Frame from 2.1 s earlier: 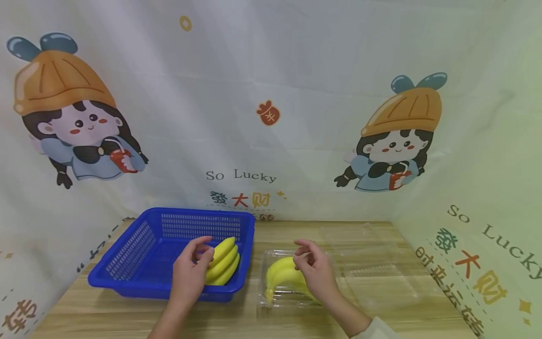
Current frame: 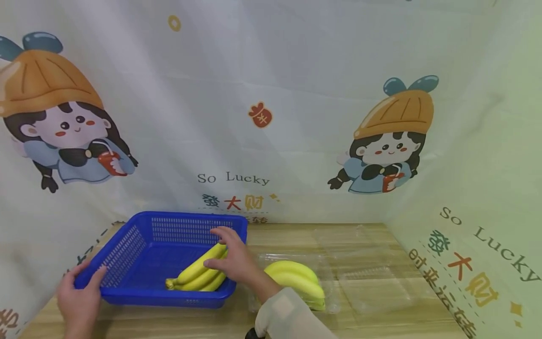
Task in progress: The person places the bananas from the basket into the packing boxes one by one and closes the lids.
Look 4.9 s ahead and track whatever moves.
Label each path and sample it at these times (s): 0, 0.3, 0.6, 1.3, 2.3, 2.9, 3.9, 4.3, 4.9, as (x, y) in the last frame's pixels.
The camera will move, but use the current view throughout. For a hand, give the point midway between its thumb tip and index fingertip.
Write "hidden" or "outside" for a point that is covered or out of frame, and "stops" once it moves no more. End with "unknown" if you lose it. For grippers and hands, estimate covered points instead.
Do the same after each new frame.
bunch of yellow bananas: (200, 272) (200, 272) (194, 274) (191, 275) (190, 276) (190, 262) (209, 246) (236, 236) (271, 234)
right hand: (205, 241) (198, 246) (196, 251) (194, 261) (196, 270) (198, 253) (222, 237) (243, 230) (272, 227)

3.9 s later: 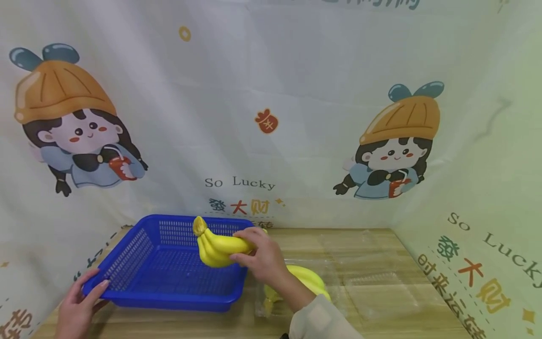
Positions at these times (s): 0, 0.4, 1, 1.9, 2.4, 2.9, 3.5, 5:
bunch of yellow bananas: (219, 248) (243, 239) (276, 237) (312, 242) (330, 246) (350, 256) (373, 271) (374, 291)
right hand: (228, 240) (250, 234) (278, 231) (311, 237) (328, 241) (345, 246) (364, 257) (362, 274)

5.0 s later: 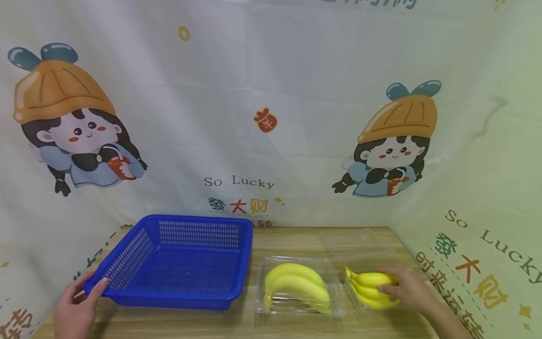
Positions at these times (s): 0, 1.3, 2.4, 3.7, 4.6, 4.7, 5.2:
left hand: (104, 265) (145, 261) (224, 260) (264, 270) (300, 269) (301, 269) (313, 271)
right hand: (361, 271) (359, 270) (375, 259) (386, 251) (383, 251) stops

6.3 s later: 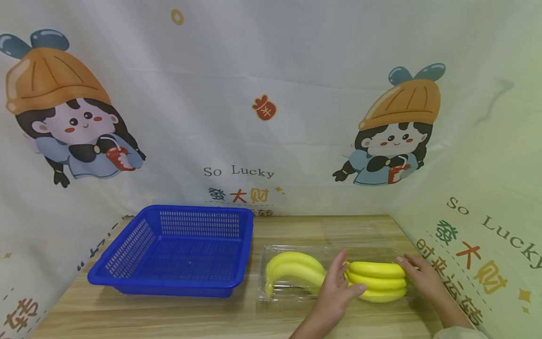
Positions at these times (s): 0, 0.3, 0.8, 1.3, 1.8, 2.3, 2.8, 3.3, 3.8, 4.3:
bunch of yellow bananas: (377, 281) (377, 281) (377, 281) (377, 281) (377, 284) (376, 291) (375, 292) (377, 294) (380, 301) (377, 305)
clear plastic clamshell box: (372, 270) (372, 270) (372, 270) (372, 271) (371, 273) (371, 277) (370, 278) stops
clear plastic clamshell box with bananas: (297, 274) (297, 274) (290, 270) (284, 268) (277, 266) stops
left hand: (342, 258) (346, 257) (341, 255) (334, 253) (334, 252) (333, 245) (330, 242) stops

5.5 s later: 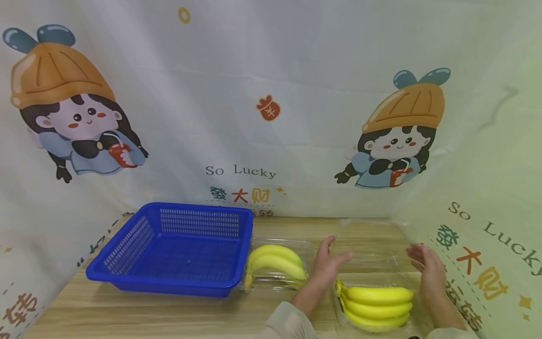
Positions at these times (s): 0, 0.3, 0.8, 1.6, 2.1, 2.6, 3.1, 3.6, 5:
bunch of yellow bananas: (376, 308) (376, 308) (376, 308) (376, 308) (376, 308) (376, 308) (376, 308) (377, 306) (368, 292)
clear plastic clamshell box: (375, 280) (376, 279) (377, 283) (381, 291) (381, 296) (380, 299) (379, 301) (378, 299) (369, 286)
left hand: (331, 238) (333, 234) (335, 233) (340, 251) (340, 267) (338, 278) (335, 287) (333, 290) (323, 277)
right hand: (399, 238) (405, 235) (414, 233) (419, 242) (416, 256) (419, 269) (409, 279) (402, 276) (397, 282)

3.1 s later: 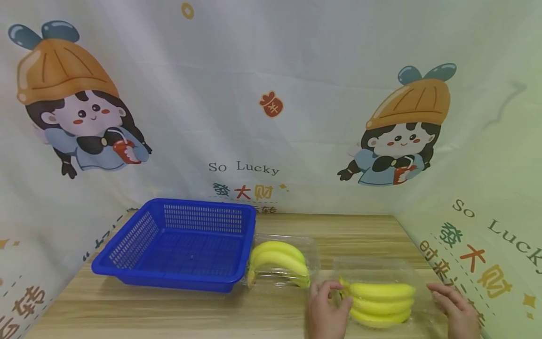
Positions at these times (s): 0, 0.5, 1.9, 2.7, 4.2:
bunch of yellow bananas: (379, 304) (379, 303) (370, 289) (369, 285) (367, 284)
clear plastic clamshell box: (381, 298) (380, 296) (371, 283) (370, 279) (368, 277)
left hand: (337, 284) (335, 287) (326, 274) stops
right hand: (411, 276) (404, 273) (399, 279) (398, 277) (397, 273)

